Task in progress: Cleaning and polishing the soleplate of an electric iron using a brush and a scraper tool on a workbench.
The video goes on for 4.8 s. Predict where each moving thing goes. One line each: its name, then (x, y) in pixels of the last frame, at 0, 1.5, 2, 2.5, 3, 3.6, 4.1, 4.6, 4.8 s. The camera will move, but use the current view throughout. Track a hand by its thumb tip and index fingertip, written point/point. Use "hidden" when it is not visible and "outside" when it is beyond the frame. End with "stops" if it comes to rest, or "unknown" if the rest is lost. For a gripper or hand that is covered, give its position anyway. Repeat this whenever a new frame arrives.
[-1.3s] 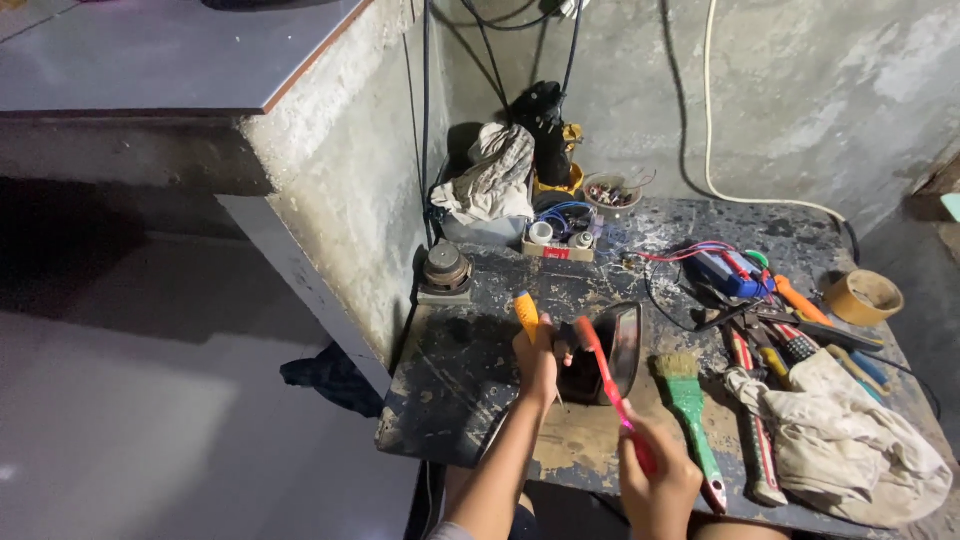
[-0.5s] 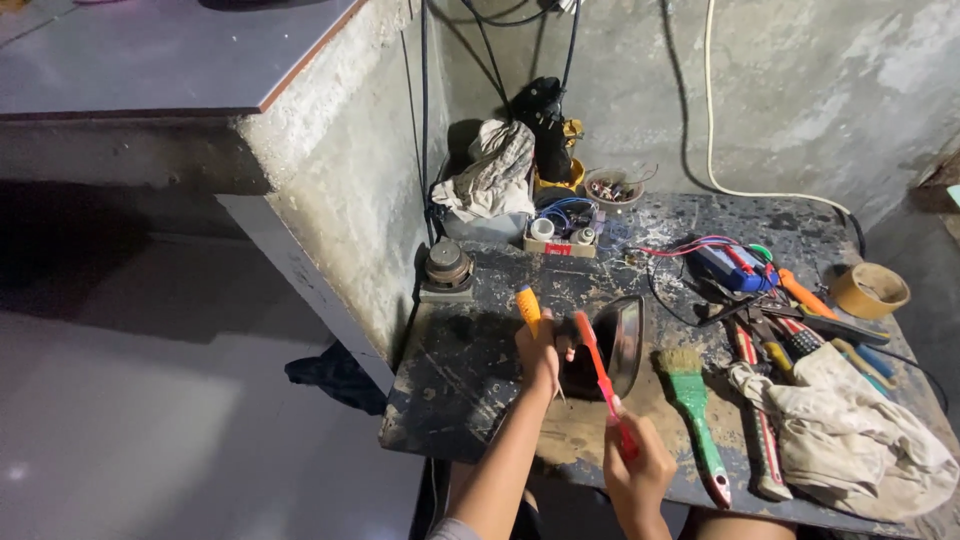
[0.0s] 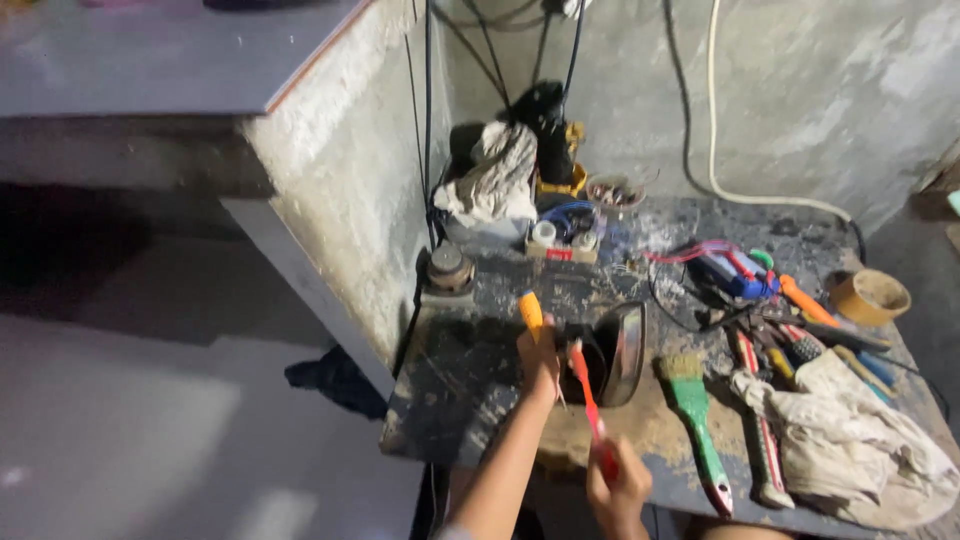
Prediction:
red toothbrush: (593, 411) (609, 409) (594, 407) (594, 418) (602, 413) (599, 417) (617, 417) (607, 384) (616, 385)
right hand: (596, 447)/(598, 452) (612, 442)/(612, 456) (598, 441)/(596, 446) (602, 452)/(599, 457) (608, 449)/(608, 471) (604, 444)/(605, 454) (627, 451)/(632, 421) (619, 416)/(621, 418) (624, 409)/(623, 411)

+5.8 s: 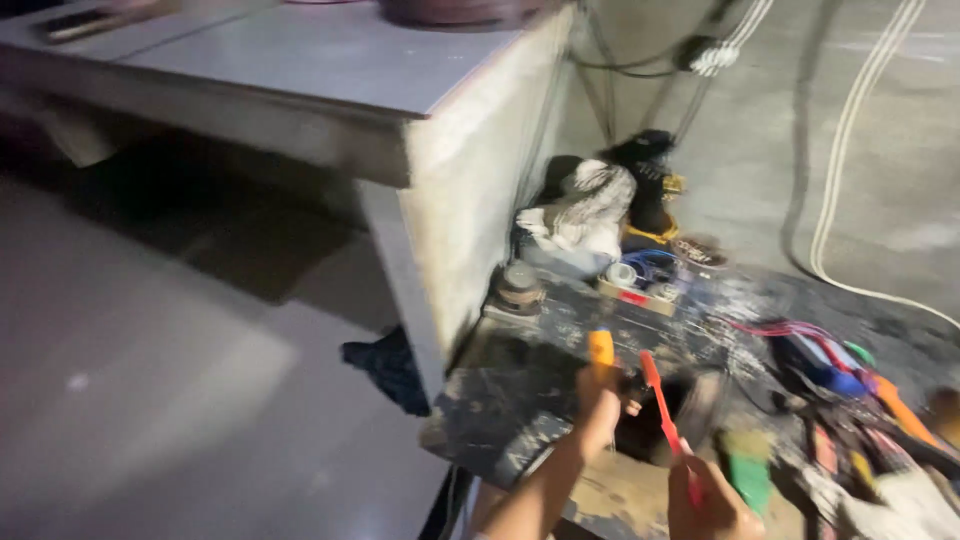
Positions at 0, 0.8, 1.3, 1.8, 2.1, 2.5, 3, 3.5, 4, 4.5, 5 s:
red toothbrush: (669, 428) (670, 441) (663, 466) (649, 472) (662, 488) (640, 467) (632, 466) (629, 456) (615, 459) (629, 471) (653, 434)
orange-handled screwdriver: (603, 370) (611, 365) (616, 345) (614, 357) stops
left hand: (622, 369)/(625, 377) (629, 358)/(635, 377) (652, 364)/(645, 358) (658, 376)/(626, 372) (657, 376)/(625, 373) (652, 375)/(620, 373) (651, 376)/(614, 377) (652, 375)/(620, 377) (653, 374)/(617, 376) (651, 375)/(618, 377) (662, 371)/(645, 371)
right hand: (673, 457)/(672, 458) (678, 478)/(675, 480) (700, 486)/(687, 491) (682, 507)/(675, 494) (677, 525)/(663, 495) (639, 508)/(646, 461) (634, 503)/(644, 453) (619, 498)/(630, 457) (604, 484)/(612, 454) (625, 483)/(630, 456) (653, 452)/(643, 439)

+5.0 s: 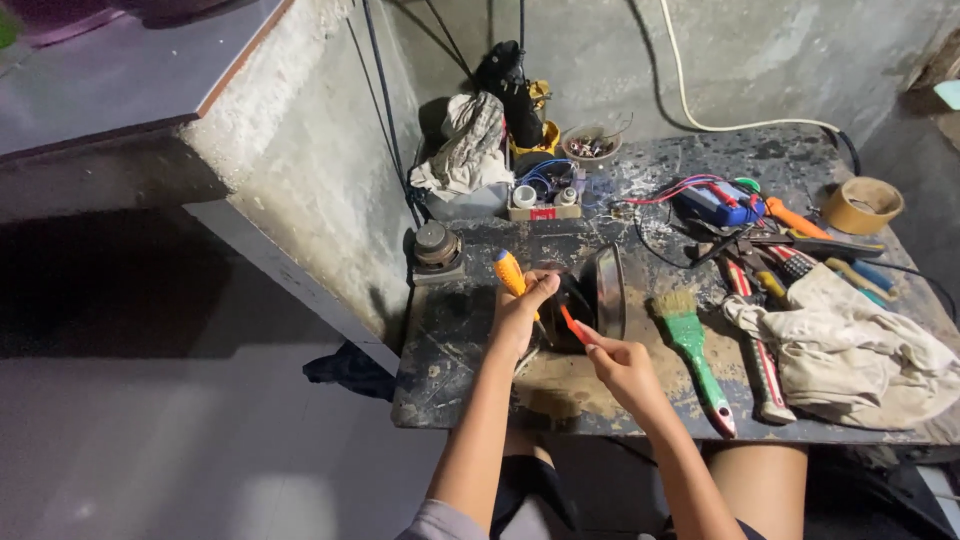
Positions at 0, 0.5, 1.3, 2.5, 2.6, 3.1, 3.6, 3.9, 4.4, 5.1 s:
red toothbrush: (582, 336) (593, 360) (598, 366) (645, 362) (643, 343) (630, 327) (634, 348) (628, 308) (603, 341) (601, 356)
left hand: (563, 277)/(550, 284) (556, 281)/(551, 284) (555, 280)/(544, 289) (555, 281)/(540, 293) (555, 282)/(537, 299) (556, 282)/(532, 304) stops
right hand: (586, 352)/(576, 344) (604, 377)/(587, 362) (607, 395)/(595, 375) (651, 412)/(654, 372) (647, 386)/(653, 353) (640, 364)/(636, 336) (642, 378)/(641, 351) (635, 343)/(629, 316) (611, 371)/(611, 339) (603, 390)/(605, 353)

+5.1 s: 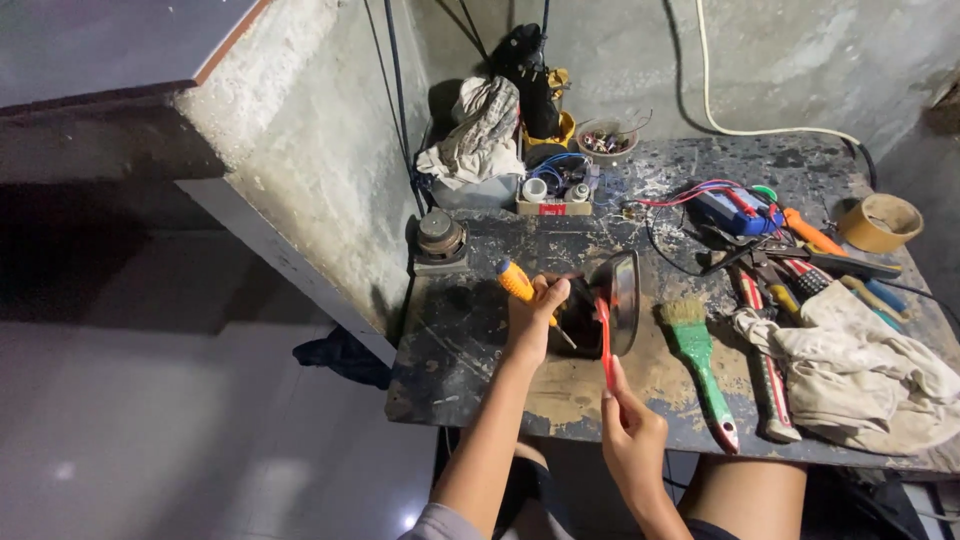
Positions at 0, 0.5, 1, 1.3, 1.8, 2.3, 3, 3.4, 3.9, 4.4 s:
red toothbrush: (607, 361) (612, 370) (604, 369) (601, 349) (585, 360) (582, 367) (586, 359) (588, 342) (612, 325) (608, 325)
left hand: (566, 286)/(539, 305) (567, 283)/(541, 303) (566, 282)/(539, 303) (566, 283)/(542, 301) (565, 283)/(543, 303) (564, 283)/(541, 304) (564, 283)/(552, 296) (556, 281)/(552, 284) (555, 280)/(540, 300) (555, 280)/(544, 288)
right hand: (608, 397)/(612, 359) (607, 412)/(618, 375) (601, 410)/(611, 373) (605, 392)/(608, 355) (588, 398)/(593, 368) (595, 407)/(596, 376) (590, 393)/(596, 363) (598, 384)/(600, 349) (615, 367)/(605, 349) (624, 354)/(614, 324)

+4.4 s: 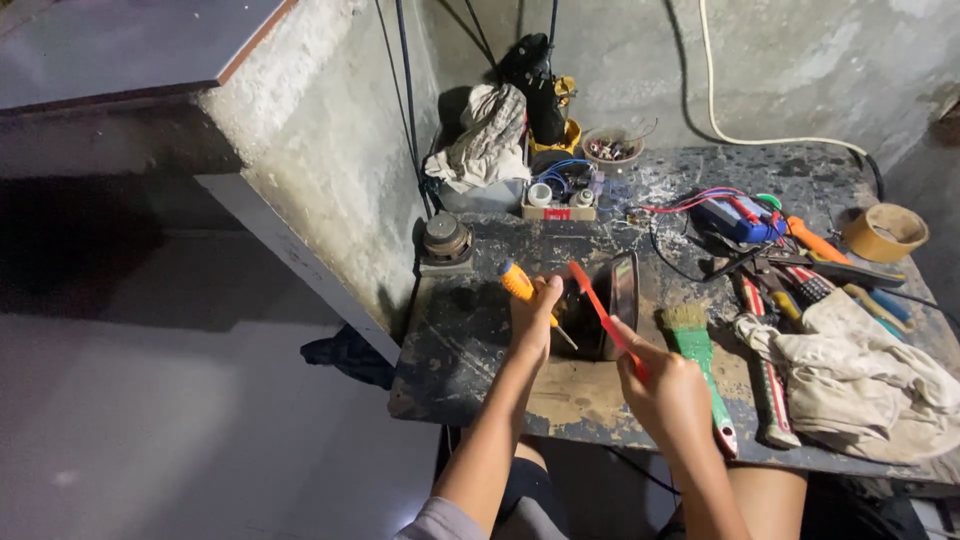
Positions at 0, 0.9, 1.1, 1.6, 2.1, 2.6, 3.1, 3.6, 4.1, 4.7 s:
red toothbrush: (609, 324) (620, 306) (623, 299) (604, 311) (620, 339) (601, 331) (611, 353) (593, 375) (590, 358) (591, 349)
orange-handled screwdriver: (528, 295) (528, 295) (528, 292) (527, 293) (528, 291) (526, 289) (530, 273) (541, 258) stops
right hand: (624, 353)/(616, 323) (640, 321)/(654, 341) (639, 310)/(650, 328) (624, 338)/(612, 335) (629, 367)/(616, 377) (612, 367)/(609, 334) (616, 390)/(619, 356) (606, 386)/(604, 373) (609, 380)/(595, 359) (611, 371)/(599, 356)

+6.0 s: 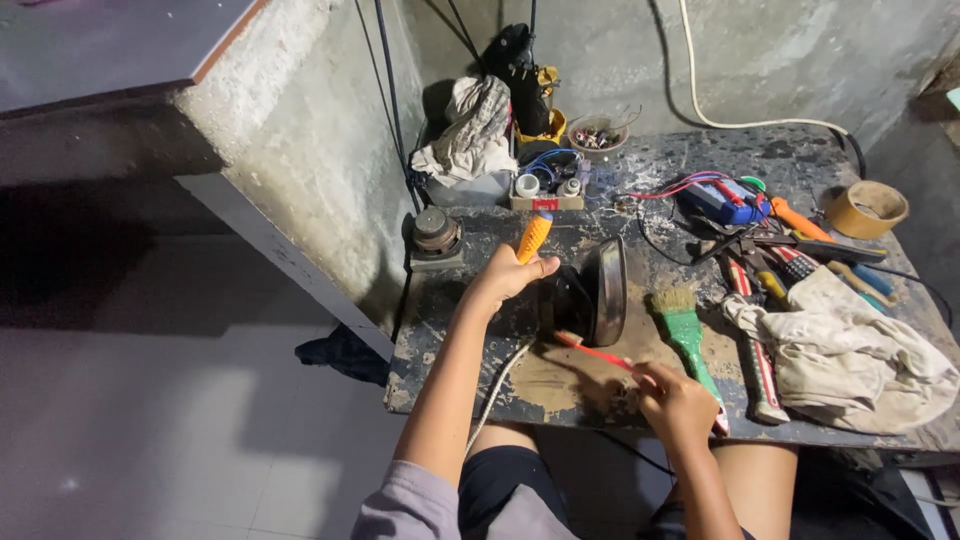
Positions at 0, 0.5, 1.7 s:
red toothbrush: (615, 360) (623, 361) (595, 364)
right hand: (642, 385)/(633, 371) (656, 386)/(644, 373) (601, 384)/(604, 395)

